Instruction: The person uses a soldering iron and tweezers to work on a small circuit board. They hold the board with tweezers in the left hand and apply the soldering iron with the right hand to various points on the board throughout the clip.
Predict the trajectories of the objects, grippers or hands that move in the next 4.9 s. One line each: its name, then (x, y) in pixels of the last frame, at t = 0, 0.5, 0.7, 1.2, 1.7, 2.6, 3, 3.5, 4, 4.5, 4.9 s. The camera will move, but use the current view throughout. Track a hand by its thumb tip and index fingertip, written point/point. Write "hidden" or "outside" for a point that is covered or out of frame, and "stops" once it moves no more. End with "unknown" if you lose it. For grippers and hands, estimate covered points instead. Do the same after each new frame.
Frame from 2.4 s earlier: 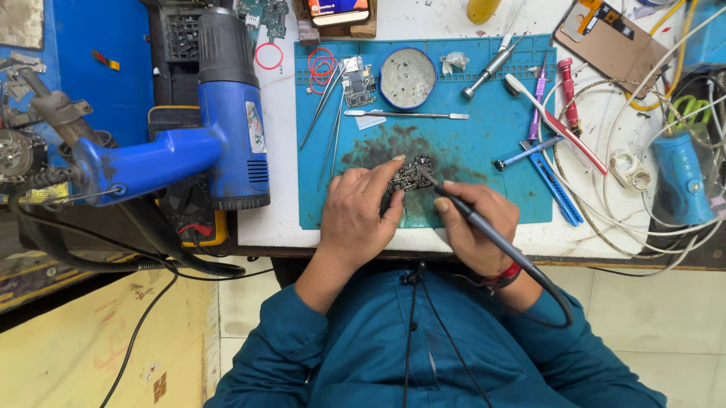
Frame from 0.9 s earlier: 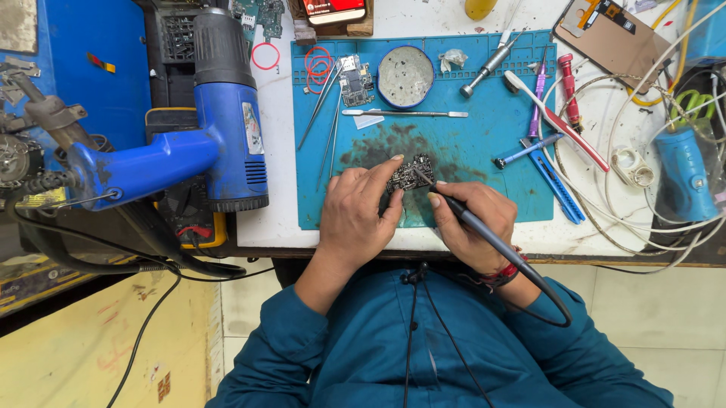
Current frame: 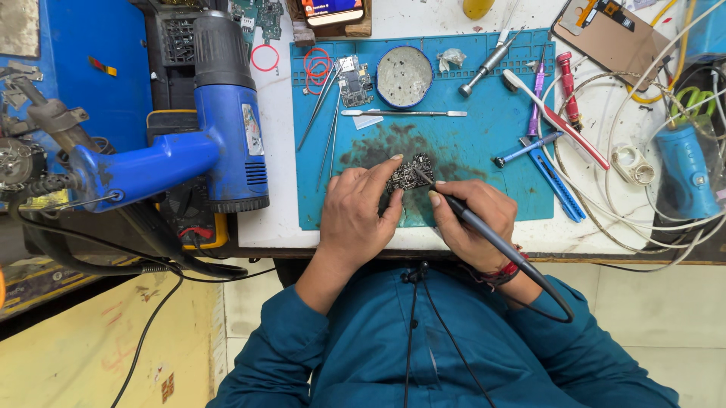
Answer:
grey corded soldering iron: (476, 223) (477, 225) (477, 225) (473, 231) (473, 231) (469, 234) (469, 234) (469, 236) stops
right hand: (434, 195)/(442, 186) (434, 193)/(441, 186) (435, 195)/(442, 189) (428, 200)/(434, 192) (428, 202)/(435, 194) (427, 201)/(434, 193) (427, 203)/(433, 194) (427, 205)/(434, 197) (428, 206)/(434, 197) (424, 207)/(431, 198) (423, 208)/(429, 198)

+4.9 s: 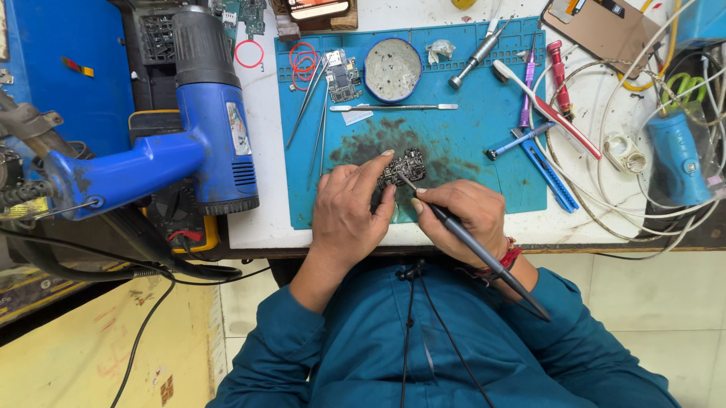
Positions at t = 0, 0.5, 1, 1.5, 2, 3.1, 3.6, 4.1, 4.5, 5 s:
left hand: (392, 190)/(389, 152) (392, 190)/(388, 153) (393, 190)/(389, 152) (377, 190)/(391, 151) (383, 184)/(387, 149) stops
right hand: (417, 204)/(422, 193) (420, 202)/(425, 194) (419, 204)/(423, 195) (433, 187)/(447, 178) (428, 201)/(431, 192) (422, 201)/(425, 194) (425, 199)/(428, 192) (426, 199)/(429, 192) (424, 199)/(427, 193) (420, 202)/(425, 195)

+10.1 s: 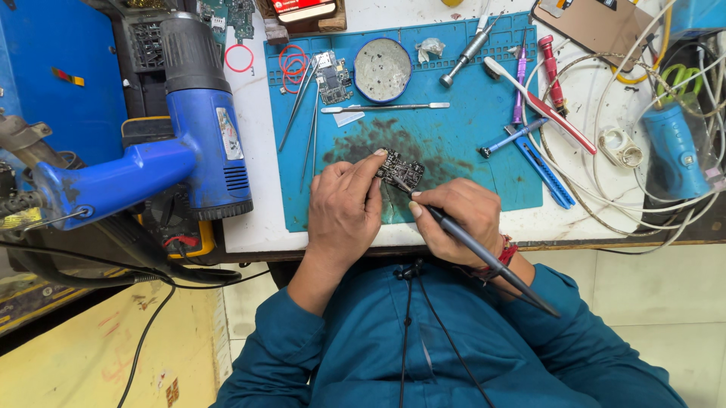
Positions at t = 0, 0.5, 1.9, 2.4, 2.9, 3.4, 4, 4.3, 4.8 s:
grey corded soldering iron: (455, 229) (457, 226) (466, 222) (476, 214) (471, 218) stops
left hand: (377, 183)/(382, 153) (376, 184)/(383, 153) (377, 183)/(382, 154) (393, 195)/(382, 150) stops
right hand: (415, 204)/(418, 196) (418, 201)/(421, 193) (425, 185)/(441, 172) (431, 187)/(439, 179) (423, 189)/(431, 184) stops

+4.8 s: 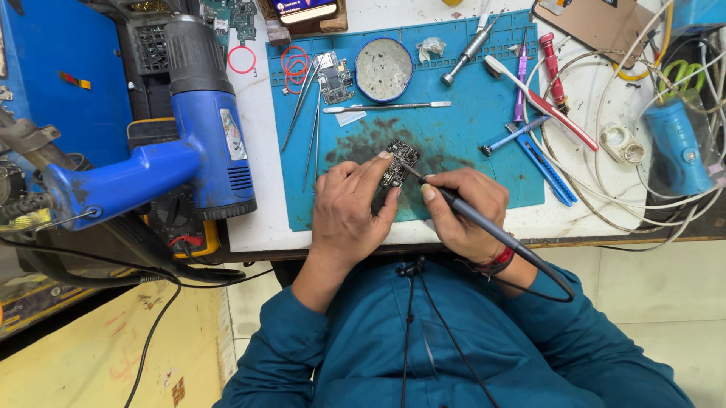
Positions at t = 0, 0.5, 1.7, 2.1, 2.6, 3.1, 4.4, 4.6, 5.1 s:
left hand: (395, 192)/(386, 156) (396, 193)/(387, 154) (396, 192)/(387, 155) (407, 201)/(381, 149) stops

